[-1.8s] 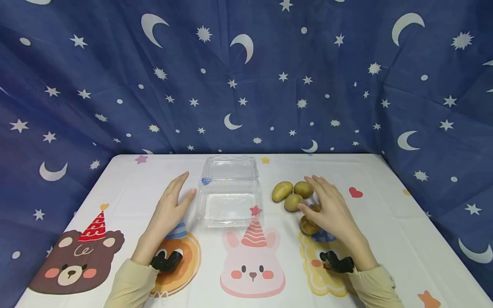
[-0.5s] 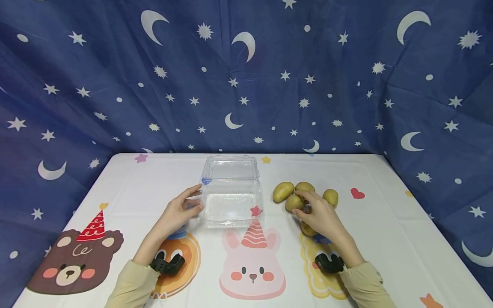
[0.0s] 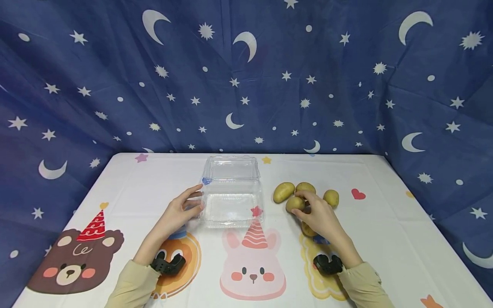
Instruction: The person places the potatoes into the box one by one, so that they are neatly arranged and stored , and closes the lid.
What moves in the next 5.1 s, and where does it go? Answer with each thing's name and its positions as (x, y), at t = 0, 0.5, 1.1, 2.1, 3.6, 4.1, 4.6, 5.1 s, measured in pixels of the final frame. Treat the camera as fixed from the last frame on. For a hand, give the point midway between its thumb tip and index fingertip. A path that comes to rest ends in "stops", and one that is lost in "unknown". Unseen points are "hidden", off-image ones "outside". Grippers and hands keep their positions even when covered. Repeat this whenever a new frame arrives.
round pale yellow potato: (295, 204) (295, 207) (294, 203) (270, 187) (214, 195) (213, 199) (215, 197) (216, 196)
right hand: (294, 202) (294, 205) (293, 202) (268, 187) (212, 193) (211, 197) (215, 197) (220, 199)

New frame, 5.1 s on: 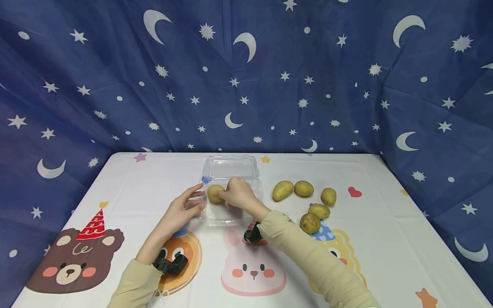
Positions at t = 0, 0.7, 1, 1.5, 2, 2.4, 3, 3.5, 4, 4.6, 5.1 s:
right hand: (220, 198) (220, 195) (220, 195) (224, 191) (233, 190) (259, 183) (289, 180) (301, 178) (301, 181) (299, 186) (299, 188)

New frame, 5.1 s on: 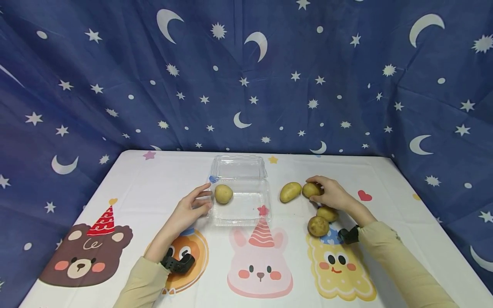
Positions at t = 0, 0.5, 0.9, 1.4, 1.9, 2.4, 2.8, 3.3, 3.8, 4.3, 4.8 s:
oval yellow potato: (312, 191) (312, 190) (314, 190) (312, 188) (307, 186) (296, 184) (286, 183) (271, 185) (259, 188) (249, 193) (243, 196)
right hand: (308, 189) (308, 189) (309, 190) (308, 187) (301, 185) (291, 184) (281, 184) (268, 186) (255, 189) (245, 193) (239, 197)

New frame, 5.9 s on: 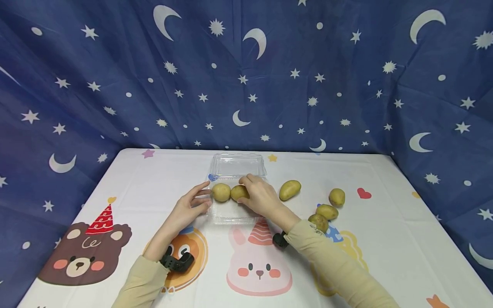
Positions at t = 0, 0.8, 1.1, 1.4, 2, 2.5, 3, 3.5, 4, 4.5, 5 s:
right hand: (238, 192) (242, 192) (244, 192) (247, 194) (264, 201) (287, 208) (306, 216) (314, 223) stops

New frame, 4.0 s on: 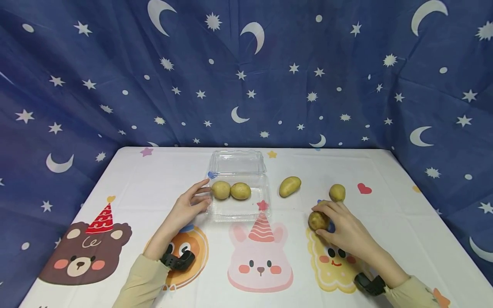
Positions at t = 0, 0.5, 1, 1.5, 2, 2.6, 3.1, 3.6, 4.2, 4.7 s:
round dark spotted potato: (318, 221) (318, 221) (315, 220) (307, 214) (297, 207) (284, 195) (269, 188) (260, 188) stops
right hand: (314, 221) (314, 221) (311, 220) (302, 215) (293, 209) (279, 196) (267, 188) (257, 187) stops

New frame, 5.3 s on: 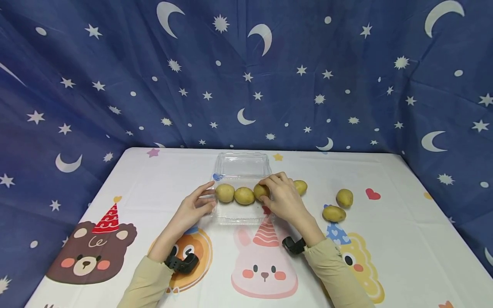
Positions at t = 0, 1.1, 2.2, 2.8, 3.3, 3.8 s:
right hand: (260, 191) (269, 186) (304, 182) (329, 187) (337, 194) (339, 197)

